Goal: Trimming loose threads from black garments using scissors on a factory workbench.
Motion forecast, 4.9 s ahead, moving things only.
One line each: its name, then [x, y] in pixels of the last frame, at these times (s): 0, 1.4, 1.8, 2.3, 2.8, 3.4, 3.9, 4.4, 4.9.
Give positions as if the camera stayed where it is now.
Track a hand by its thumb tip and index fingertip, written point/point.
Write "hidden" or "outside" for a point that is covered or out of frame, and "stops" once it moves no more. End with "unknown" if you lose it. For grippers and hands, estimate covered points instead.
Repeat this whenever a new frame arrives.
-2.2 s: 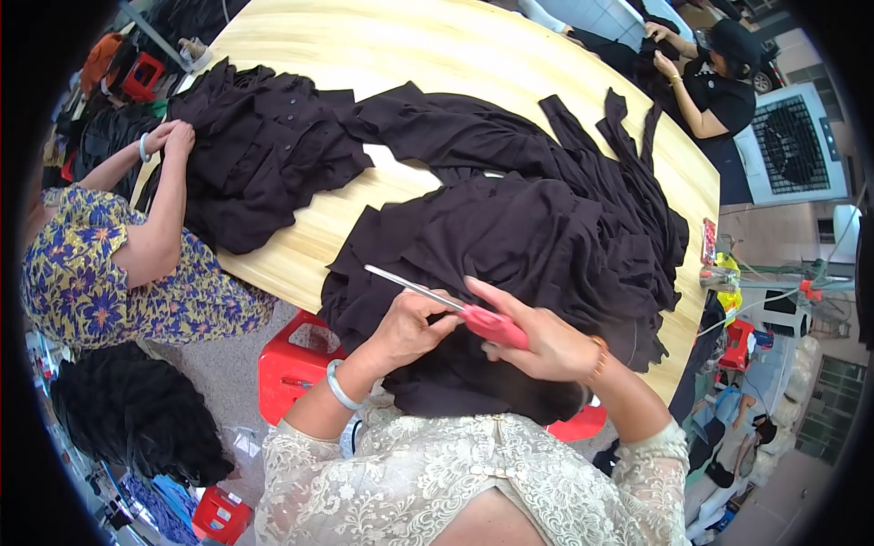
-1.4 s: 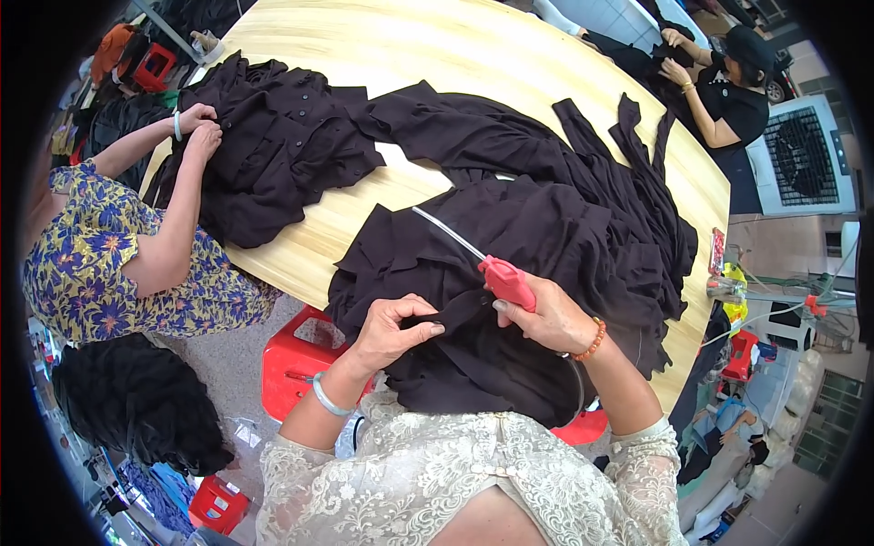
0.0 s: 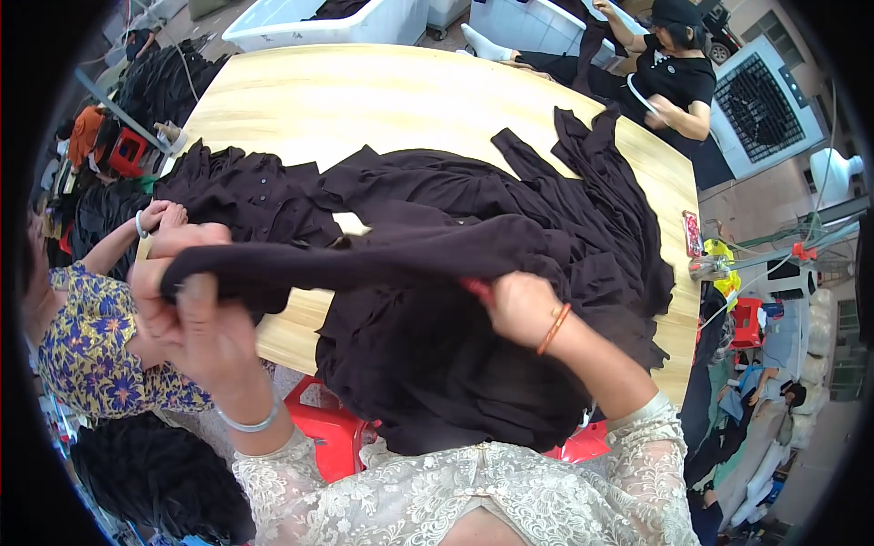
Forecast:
red-handled thread trimmer: [477, 288] [558, 395] [645, 271] [707, 311] [731, 346] [627, 294] [673, 375] [603, 409] [558, 429]
black button-up shirt: [423, 257] [475, 171] stops
black button-up shirt: hidden [489, 349] [513, 313] [534, 310] [554, 314] [520, 325] [535, 328] stops
left hand: [198, 273]/[189, 278] [387, 288]/[388, 281] [335, 268]/[333, 267] [433, 300]/[437, 262] [436, 373]/[441, 367] [426, 372]/[420, 361] [454, 430]/[458, 394] [522, 354]/[526, 350] [505, 352]/[504, 355]
right hand: [488, 300]/[503, 299] [556, 411]/[561, 401] [632, 300]/[642, 289] [674, 330]/[681, 306] [709, 358]/[712, 352] [615, 324]/[627, 314] [661, 395]/[669, 402] [601, 427]/[611, 410] [566, 449]/[573, 436]

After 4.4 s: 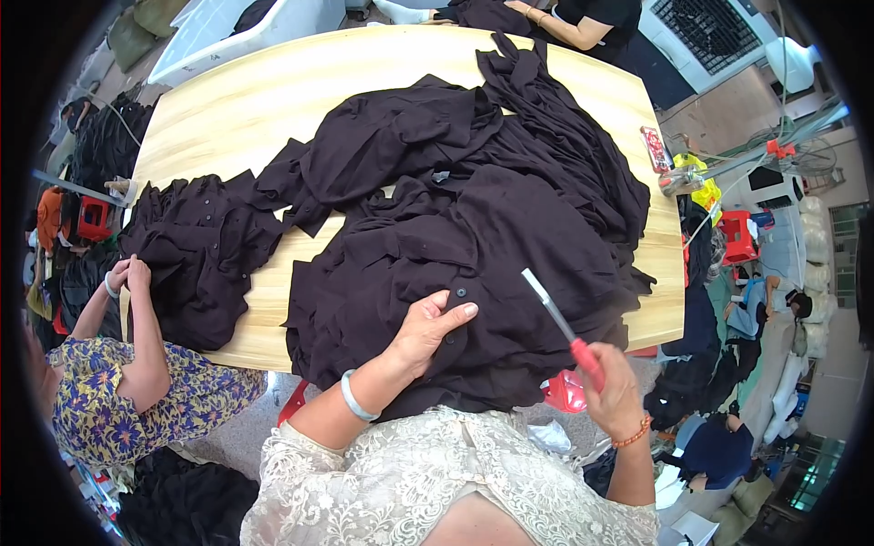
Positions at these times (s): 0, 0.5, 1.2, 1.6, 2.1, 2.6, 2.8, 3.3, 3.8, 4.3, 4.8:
red-handled thread trimmer: [580, 352] [533, 382] [548, 401] [531, 400] [546, 331] [521, 320] [516, 322] [484, 292] [476, 300] [517, 319] [533, 342]
black button-up shirt: [492, 273] [493, 274] [493, 280] [480, 283] [476, 270] [479, 267] [474, 269] [475, 269] [478, 266] [471, 272] [465, 281]
left hand: [472, 308]/[476, 304] [460, 310]/[462, 313] [453, 350]/[447, 352] [437, 354]/[437, 342] [422, 257]/[424, 267] [415, 269]/[409, 285] [389, 251]/[394, 259] [388, 251]/[392, 261] [373, 250]/[385, 272] [419, 332]/[410, 312] [430, 339]/[432, 336]
right hand: [583, 372]/[590, 352] [547, 403]/[552, 388] [566, 420]/[567, 401] [554, 416]/[549, 393] [558, 353]/[556, 332] [541, 346]/[547, 326] [532, 342]/[532, 320] [504, 316]/[517, 303] [498, 319]/[506, 306] [530, 339]/[531, 320] [549, 362]/[544, 341]

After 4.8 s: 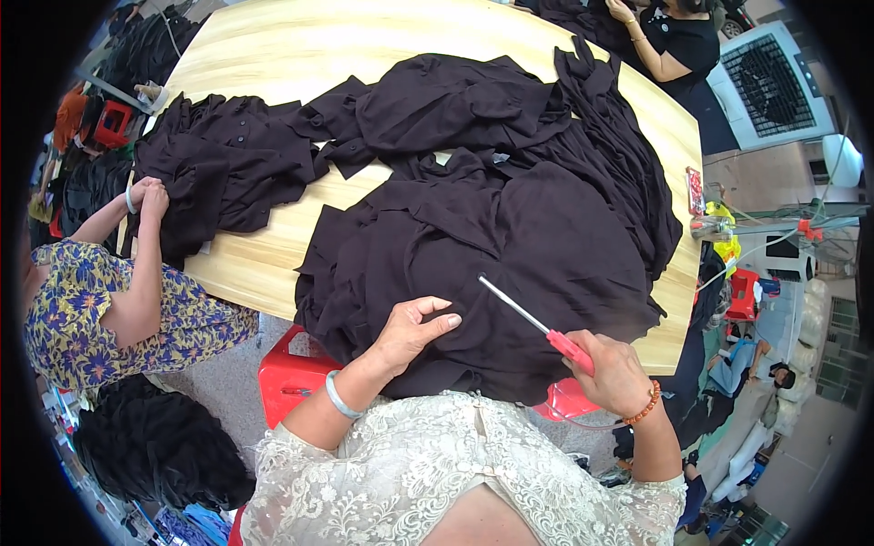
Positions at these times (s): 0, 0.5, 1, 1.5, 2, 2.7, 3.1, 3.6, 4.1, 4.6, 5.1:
red-handled thread trimmer: [560, 343] [544, 376] [585, 286] [588, 144] [647, 283] [615, 267] [708, 232] [600, 272] [646, 292] [532, 365] [517, 360]
black button-up shirt: [508, 266] [515, 262] [461, 230] [472, 88] [460, 108] stops
black button-up shirt: hidden hidden hidden [493, 283] [493, 283] [513, 285] [535, 249] [509, 246] [512, 250] [510, 258] [505, 255]
left hand: [459, 316]/[460, 313] [450, 317]/[456, 310] [250, 215]/[247, 188] [278, 49]/[276, 50] [426, 332]/[418, 299] [426, 254]/[426, 240] [401, 147]/[402, 143] [433, 261]/[414, 228] [440, 289]/[435, 288] [439, 270]/[434, 280] [429, 263]/[426, 268]
right hand: [571, 365]/[571, 344] [564, 399]/[564, 380] [572, 281]/[580, 279] [603, 165]/[606, 154] [625, 300]/[633, 312] [597, 295]/[608, 284] [680, 248]/[679, 244] [566, 308]/[596, 286] [632, 316]/[652, 316] [546, 382]/[551, 366] [527, 383]/[533, 362]

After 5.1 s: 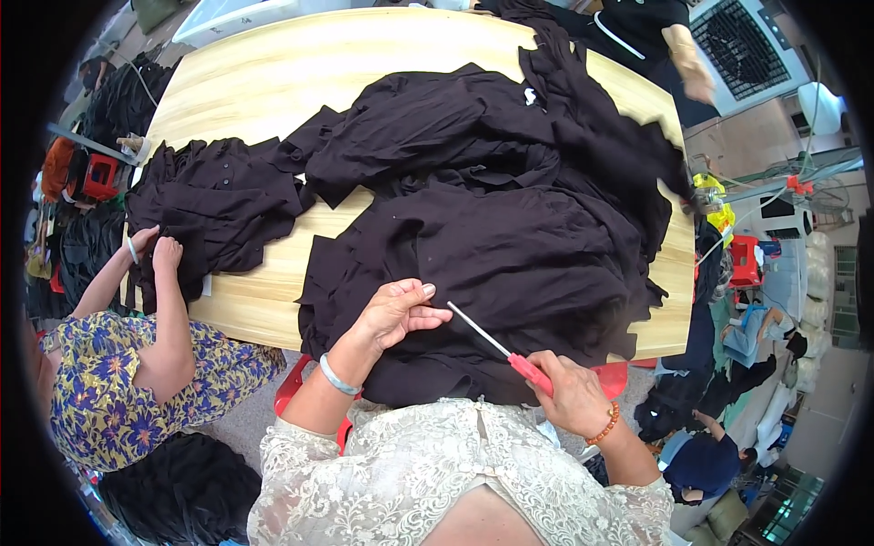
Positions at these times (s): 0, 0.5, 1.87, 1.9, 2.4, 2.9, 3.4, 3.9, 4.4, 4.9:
red-handled thread trimmer: [522, 366] [513, 326] [534, 351] [533, 351] [528, 359] [516, 370] [503, 377] [513, 361] [510, 338] [477, 286]
black button-up shirt: [498, 266] [503, 258] [492, 260] [491, 261] [485, 265] [480, 267] [483, 266] [485, 264] [484, 262] [504, 256]
left hand: [426, 284]/[424, 289] [419, 246]/[424, 249] [403, 324]/[403, 304] [402, 324]/[400, 303] [393, 324]/[397, 316] [395, 337]/[393, 333] [388, 330]/[389, 322] [425, 312]/[417, 309] [430, 323]/[421, 316] [432, 326]/[430, 323]
right hand: [534, 386]/[537, 366] [525, 349]/[531, 332] [541, 366]/[540, 345] [541, 368]/[540, 347] [537, 374]/[533, 352] [536, 382]/[523, 358] [522, 394]/[517, 372] [526, 379]/[529, 359] [516, 360]/[511, 325] [473, 315]/[466, 292]

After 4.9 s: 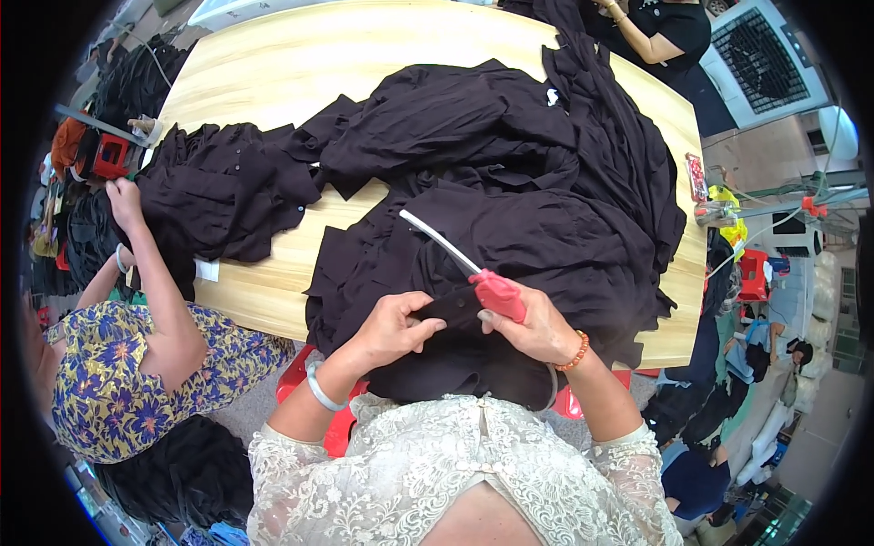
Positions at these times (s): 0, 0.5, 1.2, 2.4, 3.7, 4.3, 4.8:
red-handled thread trimmer: [490, 287] [509, 284] [526, 364] [599, 176] [584, 356] [541, 393] [557, 395]
black button-up shirt: [519, 259] [520, 263] [508, 273] [452, 121] stops
black button-up shirt: hidden hidden hidden [486, 288] [517, 286] stops
left hand: [443, 324]/[441, 321] [425, 324]/[430, 320] [416, 312]/[427, 308] [326, 164]/[293, 142] [479, 320]/[474, 319] [470, 309]/[462, 313] [475, 283]/[478, 286]
right hand: [485, 316]/[478, 292] [503, 310]/[501, 279] [530, 384]/[545, 366] [593, 196]/[604, 201] [585, 369]/[595, 355] [550, 413]/[560, 400] [558, 408]/[567, 394]

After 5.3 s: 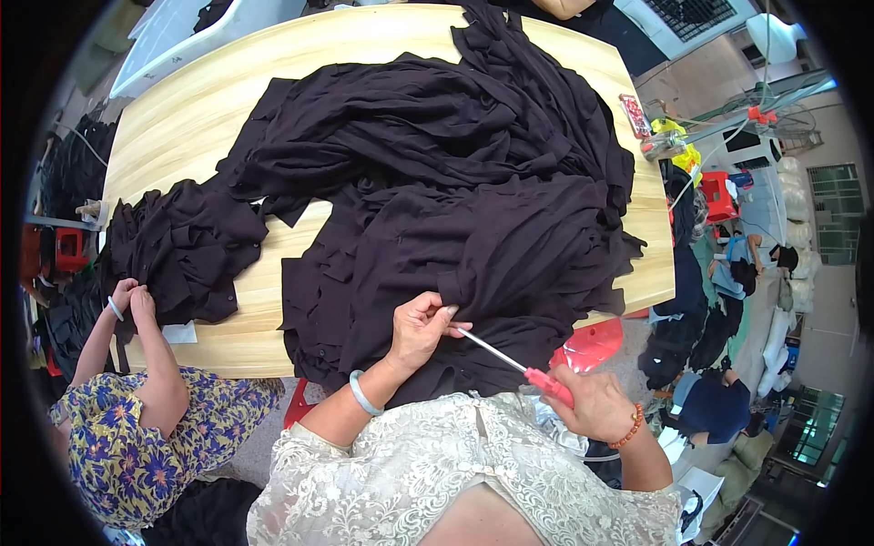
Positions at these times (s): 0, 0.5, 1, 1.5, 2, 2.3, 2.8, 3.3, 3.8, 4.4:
red-handled thread trimmer: [538, 379] [557, 347] [546, 352] [552, 304] [526, 319] [515, 329] [520, 329] [506, 329] [500, 334] [492, 343]
left hand: [451, 306]/[455, 309] [455, 331]/[459, 327] [447, 321]/[451, 313] [388, 299]/[376, 280] [415, 308]/[405, 301] [414, 309]/[405, 305] [398, 338]/[383, 324] [396, 337]/[386, 331] [399, 338]/[390, 333] [358, 329]/[348, 323]
right hand: [548, 398]/[557, 383] [564, 365]/[569, 347] [563, 370]/[566, 350] [560, 319]/[557, 300] [541, 330]/[535, 313] [534, 341]/[533, 322] [533, 343]/[533, 325] [526, 342]/[519, 324] [525, 345]/[517, 327] [516, 352]/[511, 335]

